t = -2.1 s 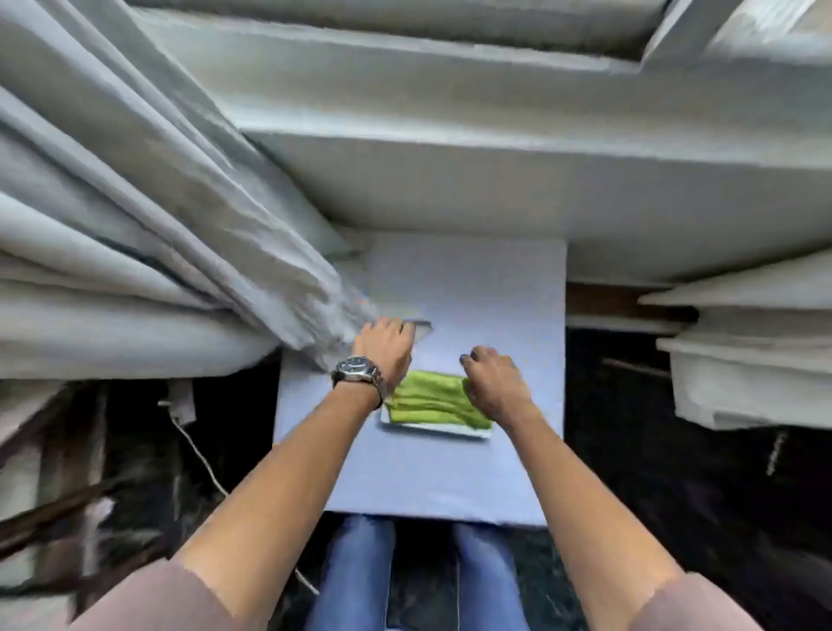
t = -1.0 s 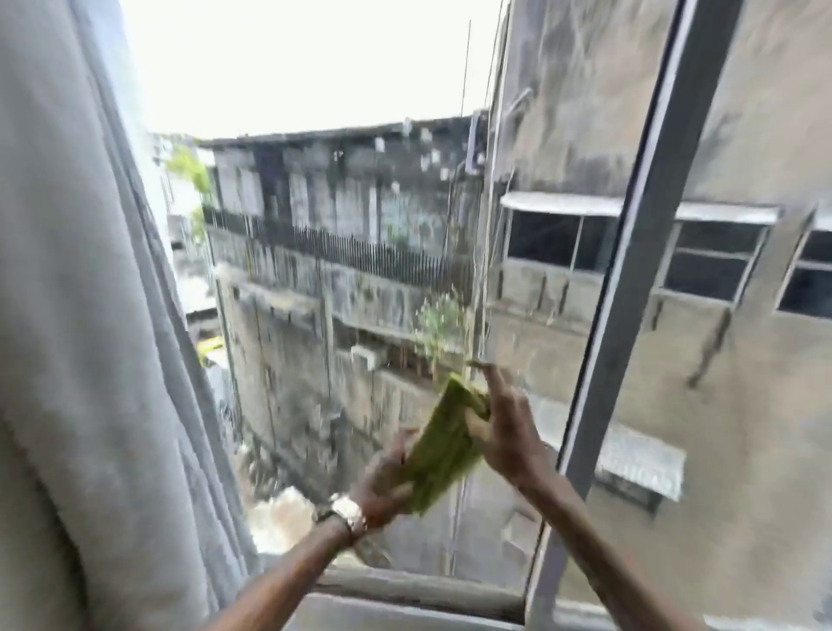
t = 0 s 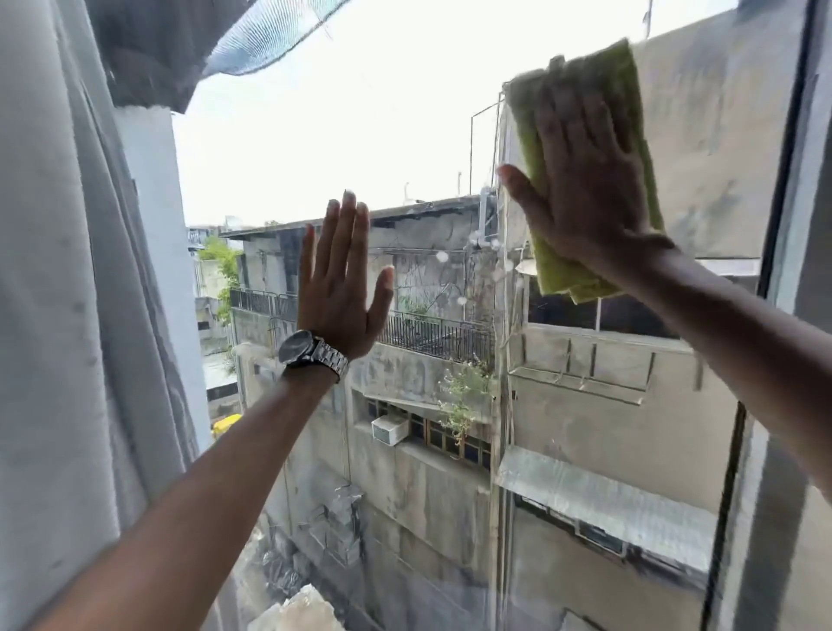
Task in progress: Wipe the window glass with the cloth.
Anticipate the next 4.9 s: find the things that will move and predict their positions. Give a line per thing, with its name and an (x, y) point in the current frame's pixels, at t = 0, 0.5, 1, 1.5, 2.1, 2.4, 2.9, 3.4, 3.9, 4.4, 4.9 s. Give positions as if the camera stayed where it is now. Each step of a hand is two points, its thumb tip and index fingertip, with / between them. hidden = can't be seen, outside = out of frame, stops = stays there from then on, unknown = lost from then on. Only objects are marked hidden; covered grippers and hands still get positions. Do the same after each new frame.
green cleaning cloth: (585, 169) (524, 381) (478, 240) (464, 289) (449, 235) (437, 188) (568, 437) (535, 129) (584, 459) (520, 414) (499, 490)
left hand: (384, 265)/(354, 208) (383, 268)/(352, 212) (368, 266)/(353, 211) (364, 266)/(351, 211) stops
right hand: (506, 164)/(549, 81) (448, 388)/(470, 315) (411, 238)/(434, 165) (398, 289)/(415, 223) (404, 208)/(409, 153) (390, 175)/(390, 119) (517, 415)/(514, 364) (492, 106)/(505, 32) (542, 429)/(554, 379) (473, 396)/(468, 342) (459, 474)/(458, 420)

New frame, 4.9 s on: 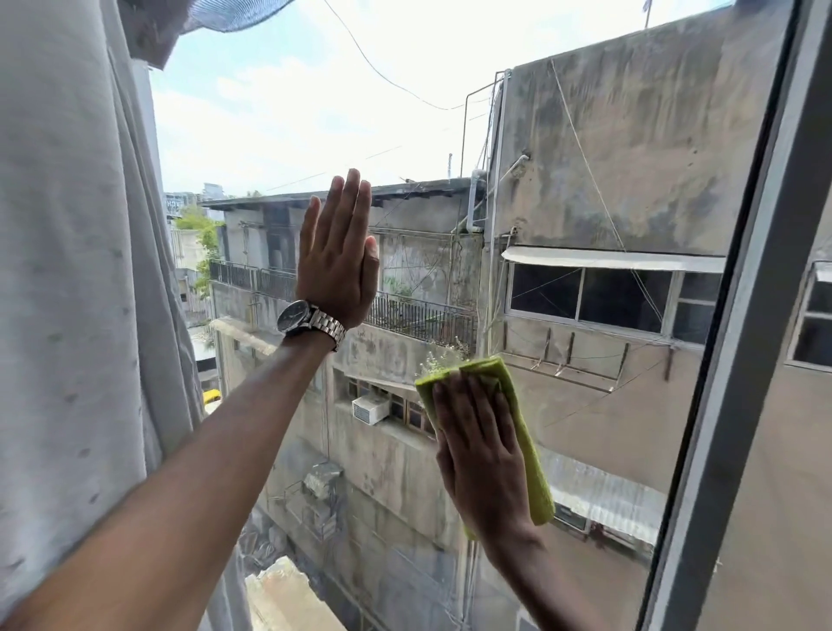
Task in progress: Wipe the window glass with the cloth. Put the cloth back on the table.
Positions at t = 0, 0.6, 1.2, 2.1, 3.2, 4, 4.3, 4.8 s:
green cleaning cloth: (485, 448) (524, 177) (515, 325) (549, 200) (453, 212) (465, 252) (470, 359) outside
left hand: (366, 235)/(358, 185) (366, 237)/(357, 185) (365, 237)/(355, 184) (367, 240)/(354, 185) (369, 241)/(356, 188) (392, 250)/(357, 185) (405, 262)/(370, 224) outside
right hand: (448, 435)/(449, 386) (499, 133)/(536, 71) (466, 311)/(470, 258) (514, 152)/(563, 99) (399, 195)/(405, 136) (429, 221)/(415, 192) (457, 292)/(454, 268) outside

